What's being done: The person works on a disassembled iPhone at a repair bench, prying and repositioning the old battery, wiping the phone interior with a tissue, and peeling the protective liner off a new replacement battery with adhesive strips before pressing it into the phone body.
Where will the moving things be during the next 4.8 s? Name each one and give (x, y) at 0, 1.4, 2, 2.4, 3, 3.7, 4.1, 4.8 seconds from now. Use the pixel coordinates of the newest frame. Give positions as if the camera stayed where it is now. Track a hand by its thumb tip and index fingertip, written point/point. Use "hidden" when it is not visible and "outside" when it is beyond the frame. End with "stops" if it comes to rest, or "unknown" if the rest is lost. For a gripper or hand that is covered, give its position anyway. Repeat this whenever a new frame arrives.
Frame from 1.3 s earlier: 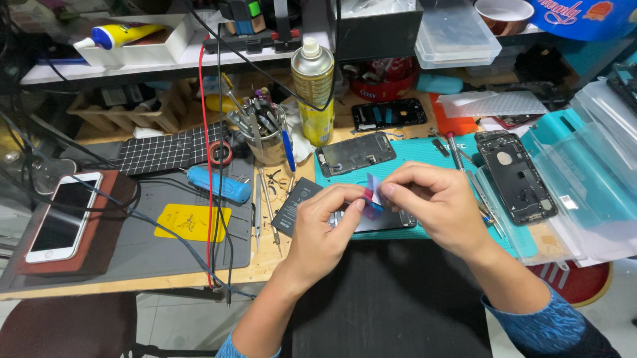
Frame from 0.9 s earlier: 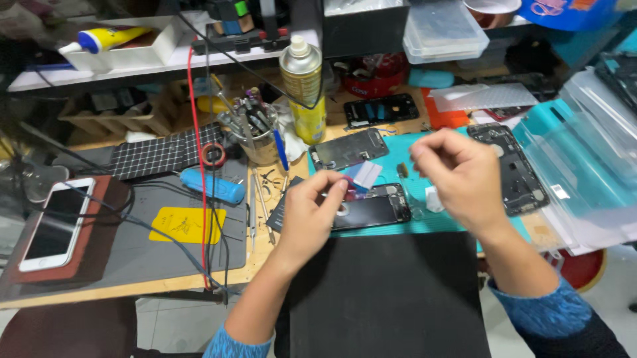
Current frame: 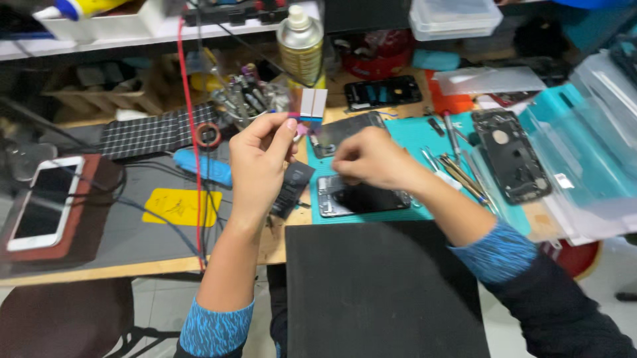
black phone battery: (291, 189) (291, 189) (291, 178) (279, 157) (329, 155) (337, 165) (333, 175) (335, 190)
adhesive strip sheet with pink and blue liner: (311, 109) (363, 155) (363, 149) (364, 125) (350, 151) (355, 154) (359, 144) (349, 181)
left hand: (292, 125)/(298, 123) (354, 166)/(354, 163) (300, 193)/(283, 163) (271, 142)/(302, 128) (310, 139)/(338, 131) (327, 146)/(350, 144) (337, 171)/(350, 150) (318, 138)/(358, 159)
right hand: (337, 167)/(340, 170) (386, 165)/(380, 161) (384, 154)/(380, 154) (381, 137)/(382, 133) (366, 164)/(362, 158) (382, 157)/(379, 149) (386, 136)/(382, 117) (357, 159)/(349, 145)

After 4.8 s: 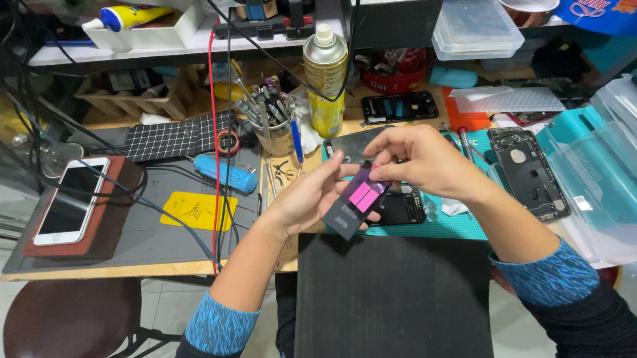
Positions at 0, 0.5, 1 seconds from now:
left hand: (336, 151)/(374, 172) (343, 155)/(378, 177) (361, 199)/(377, 177)

